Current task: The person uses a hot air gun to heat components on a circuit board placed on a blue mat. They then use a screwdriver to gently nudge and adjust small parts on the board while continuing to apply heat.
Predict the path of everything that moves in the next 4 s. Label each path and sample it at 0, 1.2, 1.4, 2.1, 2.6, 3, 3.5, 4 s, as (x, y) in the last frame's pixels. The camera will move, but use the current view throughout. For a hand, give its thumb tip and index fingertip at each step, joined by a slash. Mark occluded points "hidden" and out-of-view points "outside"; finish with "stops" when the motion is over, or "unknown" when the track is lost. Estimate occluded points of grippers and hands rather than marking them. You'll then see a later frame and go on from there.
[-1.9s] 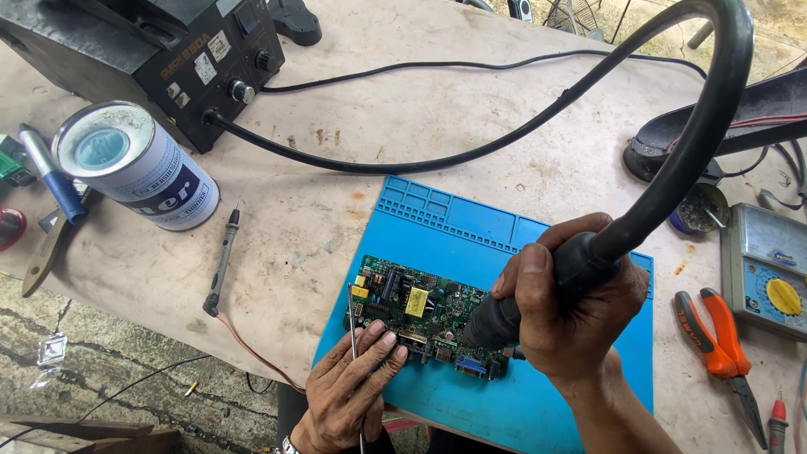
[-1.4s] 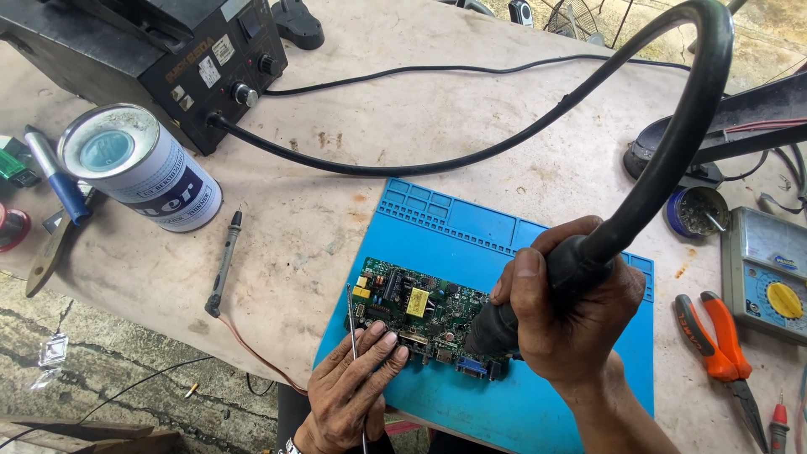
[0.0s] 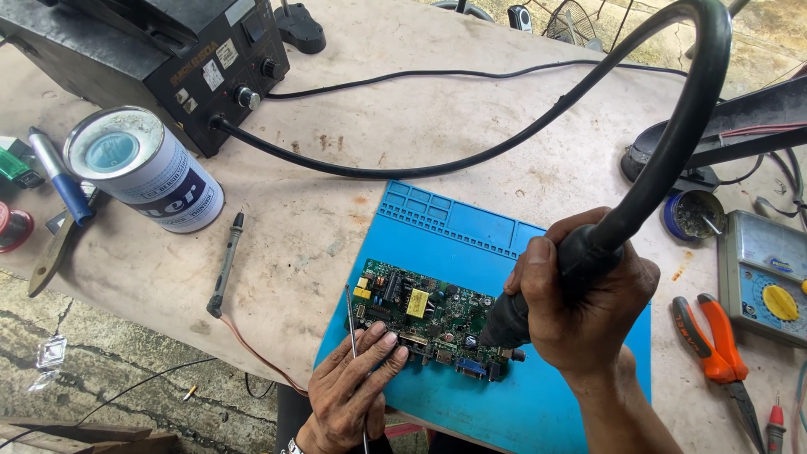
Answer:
black hot air gun with hose: (570, 267) (565, 271) (567, 270) (572, 273) (564, 268) (557, 277) (555, 280) (563, 282)
long green-handled screwdriver: (359, 397) (361, 398) (359, 398) (335, 403) (293, 382) (299, 394) (302, 388) (305, 388)
left hand: (385, 391)/(405, 353) (384, 387)/(406, 351) (379, 389)/(402, 353) (359, 351)/(362, 328) (388, 357)/(402, 348) (397, 366)/(407, 352) stops
right hand: (533, 237)/(539, 253) (530, 241)/(540, 253) (528, 242)/(537, 256) (535, 243)/(544, 255) (526, 239)/(534, 255) (519, 248)/(521, 264) (519, 251)/(525, 268) (529, 252)/(525, 276)

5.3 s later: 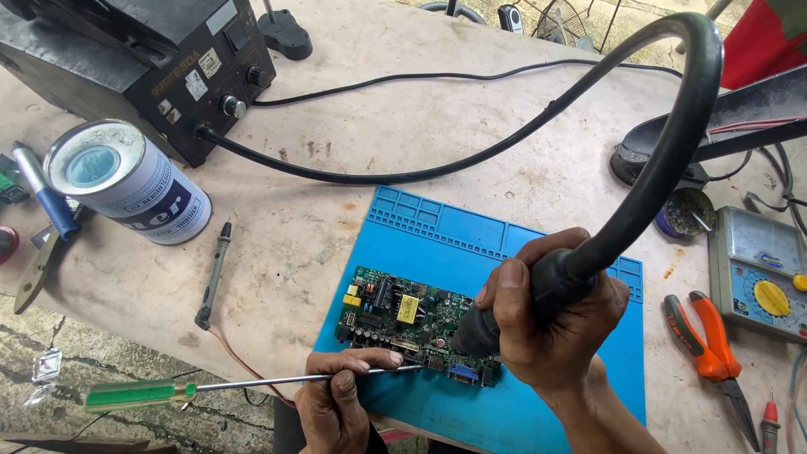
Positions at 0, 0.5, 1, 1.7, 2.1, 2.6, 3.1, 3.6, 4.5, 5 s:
black hot air gun with hose: (542, 286) (545, 277) (552, 283) (548, 285) (547, 279) (557, 281) (552, 287) (542, 286) (552, 284) (570, 284)
long green-handled screwdriver: (256, 383) (260, 382) (261, 384) (282, 397) (281, 400) (285, 418) (284, 405) (289, 413) (312, 415) (310, 414)
left hand: (342, 368)/(362, 365) (343, 370)/(365, 366) (349, 370)/(368, 365) (374, 374)/(379, 361) (374, 372)/(374, 364) (374, 385)/(370, 372) (374, 373)/(375, 361) (383, 383)/(380, 371) (398, 383)/(400, 372) (400, 383)/(399, 370)
right hand: (505, 259)/(506, 281) (508, 251)/(517, 270) (517, 253)/(519, 262) (512, 255)/(516, 268) (509, 253)/(517, 272) (521, 251)/(527, 266) (513, 258)/(513, 279) (503, 262)/(507, 277) (516, 255)/(517, 272) (538, 255)/(538, 281)

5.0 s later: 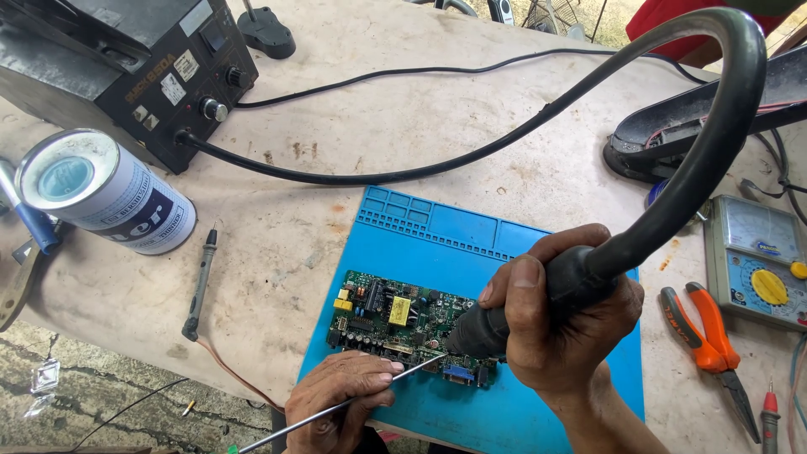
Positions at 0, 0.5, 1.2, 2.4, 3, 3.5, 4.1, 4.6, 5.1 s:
black hot air gun with hose: (555, 285) (533, 286) (540, 282) (529, 287) (539, 275) (530, 281) stops
left hand: (389, 389)/(388, 375) (366, 397)/(370, 383) (364, 398)/(367, 384) (364, 395)/(367, 386) (365, 394)/(367, 387) (364, 395)/(366, 388) (363, 395)/(367, 386) (365, 392)/(370, 382) (375, 386)/(375, 373)
right hand: (520, 257)/(523, 282) (495, 261)/(496, 280) (503, 256)/(505, 273) (490, 260)/(490, 288) (504, 243)/(511, 256) (494, 252)/(498, 267) (490, 256)/(503, 275) (494, 254)/(496, 281) (493, 253)/(499, 267)

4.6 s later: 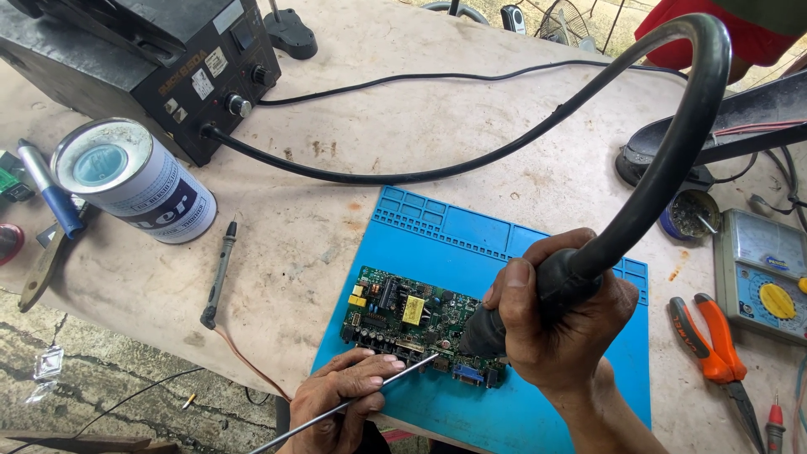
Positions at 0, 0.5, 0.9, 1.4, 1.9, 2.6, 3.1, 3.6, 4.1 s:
black hot air gun with hose: (549, 286) (546, 282) (547, 288) (538, 287) (551, 293) (554, 290) (563, 279) (562, 278) (569, 278)
long green-handled screwdriver: (304, 426) (298, 421) (299, 419) (305, 419) (309, 423) (319, 426) (321, 426) (326, 426) (385, 443)
left hand: (374, 389)/(380, 379) (383, 384)/(384, 371) (386, 384)/(386, 374) (392, 384)/(393, 374) (396, 383)/(395, 376) (399, 387)/(398, 374) (399, 387)/(399, 378) (400, 385)/(400, 376) (424, 427)/(419, 395)
right hand: (513, 256)/(512, 284) (511, 256)/(516, 270) (511, 260)/(512, 280) (502, 263)/(506, 272) (513, 265)/(513, 286) (521, 263)/(514, 295) (527, 249)/(528, 269) (525, 249)/(526, 264) (531, 250)/(529, 270)

